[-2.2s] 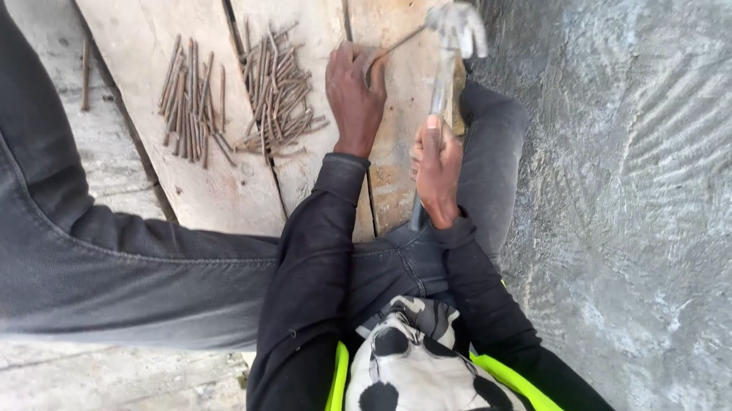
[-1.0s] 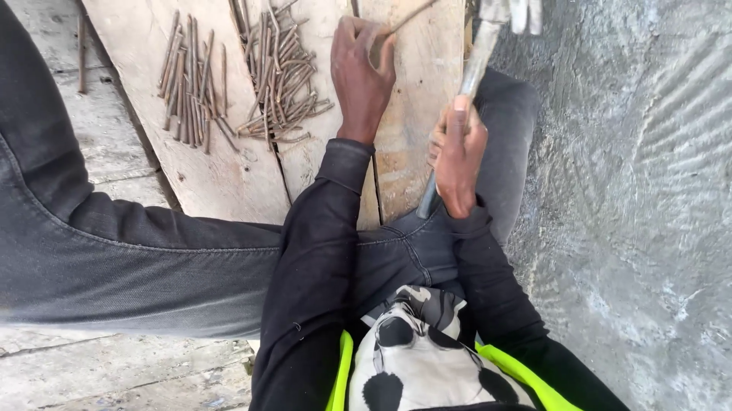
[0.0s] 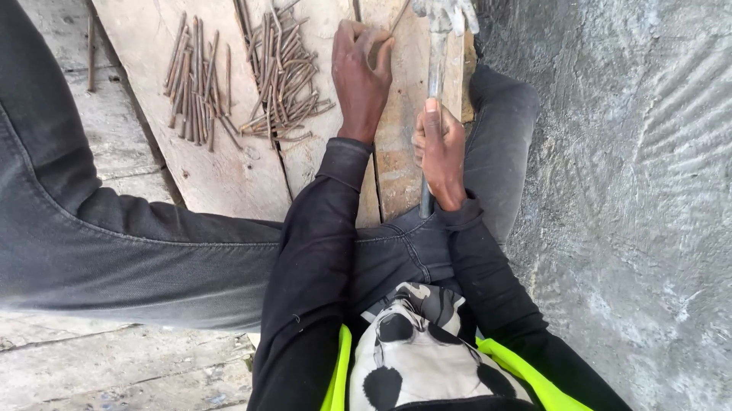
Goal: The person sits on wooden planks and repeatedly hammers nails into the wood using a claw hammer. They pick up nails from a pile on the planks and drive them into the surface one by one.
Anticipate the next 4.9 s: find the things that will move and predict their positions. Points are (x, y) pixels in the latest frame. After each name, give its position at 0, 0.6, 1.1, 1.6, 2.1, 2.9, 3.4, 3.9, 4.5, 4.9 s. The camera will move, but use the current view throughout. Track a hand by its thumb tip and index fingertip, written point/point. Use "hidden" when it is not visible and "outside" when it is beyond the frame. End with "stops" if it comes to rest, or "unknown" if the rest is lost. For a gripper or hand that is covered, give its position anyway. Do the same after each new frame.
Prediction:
claw hammer: (436, 75) (423, 74) (464, 84) (451, 81) (478, 73) (451, 79) (444, 73) (420, 71) (429, 75) (440, 80)
rusty nail: (399, 17) (393, 26) (394, 25) (394, 24) (395, 23) (398, 3) outside (394, 13) (386, 16) (384, 19)
right hand: (429, 106)/(422, 135) (421, 97)/(413, 125) (454, 106)/(434, 124) (434, 112)/(423, 127) (464, 107)/(443, 129) (443, 100)/(432, 128) (438, 106)/(428, 132) (412, 102)/(410, 125) (426, 101)/(414, 122) (433, 101)/(421, 122)

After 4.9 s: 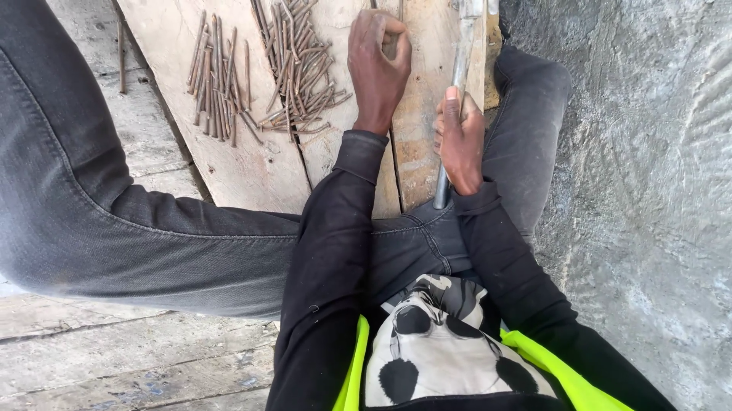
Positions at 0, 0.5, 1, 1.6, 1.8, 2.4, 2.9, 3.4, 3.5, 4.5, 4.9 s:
claw hammer: (460, 69) (460, 66) (457, 64) (472, 61) (502, 62) (451, 59) (478, 67) (453, 71) (455, 69) (452, 83) (452, 83)
rusty nail: (400, 9) (406, 13) (412, 15) (416, 16) (417, 15) (419, 11) outside outside outside (268, 99) (268, 99)
left hand: (402, 33)/(400, 34) (399, 30)/(405, 30) (409, 32)/(407, 24) (415, 32)/(407, 31) (417, 31)/(408, 27) (410, 34)/(403, 32) (414, 30)/(400, 35) (402, 27)/(392, 38) (397, 26)/(388, 34) (261, 62)/(253, 62) (234, 31)/(232, 36)
right hand: (453, 91)/(442, 112) (449, 89)/(441, 109) (444, 87)/(438, 107) (462, 93)/(448, 113) (480, 98)/(457, 108) (445, 86)/(437, 109) (467, 97)/(453, 122) (448, 94)/(439, 121) (449, 94)/(438, 121) (449, 105)/(432, 131) (449, 103)/(433, 129)

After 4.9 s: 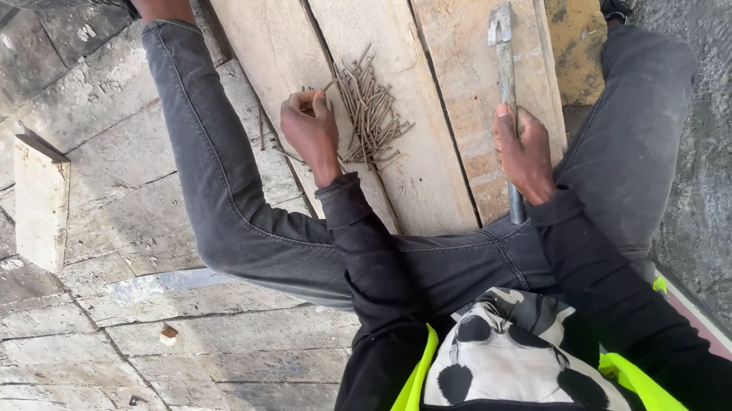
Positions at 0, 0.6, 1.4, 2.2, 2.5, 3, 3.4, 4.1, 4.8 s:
claw hammer: (507, 87) (494, 93) (481, 95) (480, 100) (480, 101) (482, 98) (483, 96) (510, 106) (508, 86)
bent rusty nail: (326, 87) (320, 70) (354, 53) hidden hidden hidden hidden hidden hidden
left hand: (320, 96)/(320, 101) (308, 78)/(306, 80) (369, 45)/(367, 53) (355, 62)/(350, 66) (376, 57)/(377, 69) (416, 50)/(412, 50) (444, 47)/(438, 45) (486, 36)/(484, 31) (436, 37)/(420, 21)
right hand: (505, 107)/(495, 135) (488, 116)/(489, 137) (482, 121)/(489, 122) (479, 119)/(483, 123) (477, 119)/(485, 132) (478, 116)/(483, 129) (481, 116)/(483, 124) (496, 104)/(508, 123) (494, 112)/(505, 133)

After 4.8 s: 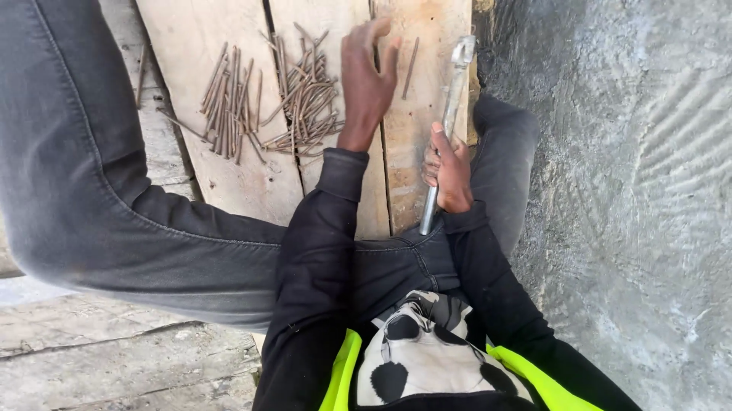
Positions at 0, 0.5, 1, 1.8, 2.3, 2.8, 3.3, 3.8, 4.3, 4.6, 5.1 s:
claw hammer: (453, 108) (454, 101) (479, 104) (458, 105) (469, 113) (468, 115) (464, 115) (453, 111) (459, 109) stops
rusty nail: (411, 67) (409, 58) (420, 61) (421, 52) hidden hidden hidden hidden hidden hidden hidden
left hand: (398, 43)/(386, 21) (405, 90)/(397, 91) (402, 77)/(397, 74) (402, 70)/(398, 70) (270, 42)/(270, 52) (252, 88)/(249, 85) (309, 93)/(302, 94) (396, 61)/(392, 59) (394, 91)/(395, 86) (399, 100)/(399, 93) (407, 79)/(406, 75)
right hand: (438, 128)/(440, 149) (443, 119)/(436, 139) (467, 128)/(445, 143) (452, 119)/(439, 138) (461, 125)/(449, 147) (459, 122)/(447, 146) (454, 124)/(446, 145) (444, 120)/(433, 141) (450, 119)/(439, 140) (447, 121)/(437, 136) (456, 130)/(442, 149)

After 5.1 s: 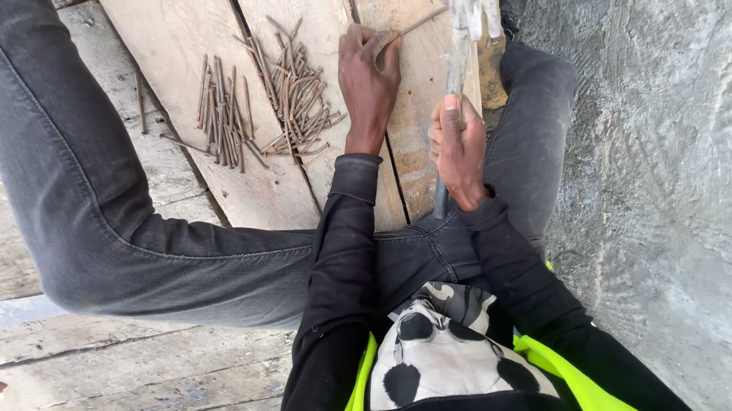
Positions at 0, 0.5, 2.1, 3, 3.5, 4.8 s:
claw hammer: (455, 75) (447, 75) (477, 68) (480, 79) (479, 66) (456, 62)
rusty nail: (420, 22) (411, 24) hidden (407, 24) (413, 9) (399, 6)
left hand: (395, 42)/(394, 37) (392, 45)/(392, 37) (403, 33)/(392, 25) (399, 34)/(392, 31) (393, 31)/(387, 31) (382, 34)/(378, 38)
right hand: (449, 101)/(437, 123) (443, 97)/(434, 118) (455, 108)/(441, 112) (462, 109)/(447, 122) (459, 102)/(447, 121) (458, 76)/(434, 105)

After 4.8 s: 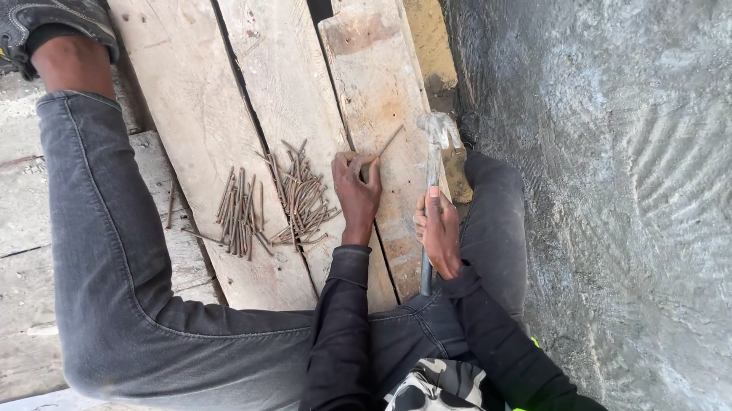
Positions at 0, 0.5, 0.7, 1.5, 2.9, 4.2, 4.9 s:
claw hammer: (433, 177) (429, 176) (489, 154) (545, 178) (436, 183) (436, 180) (452, 160)
right hand: (435, 186)/(420, 208) (431, 189)/(424, 206) (485, 180)/(455, 198) (520, 202)/(474, 195) (438, 186)/(430, 213) (433, 186)/(428, 209) (447, 185)/(422, 198)

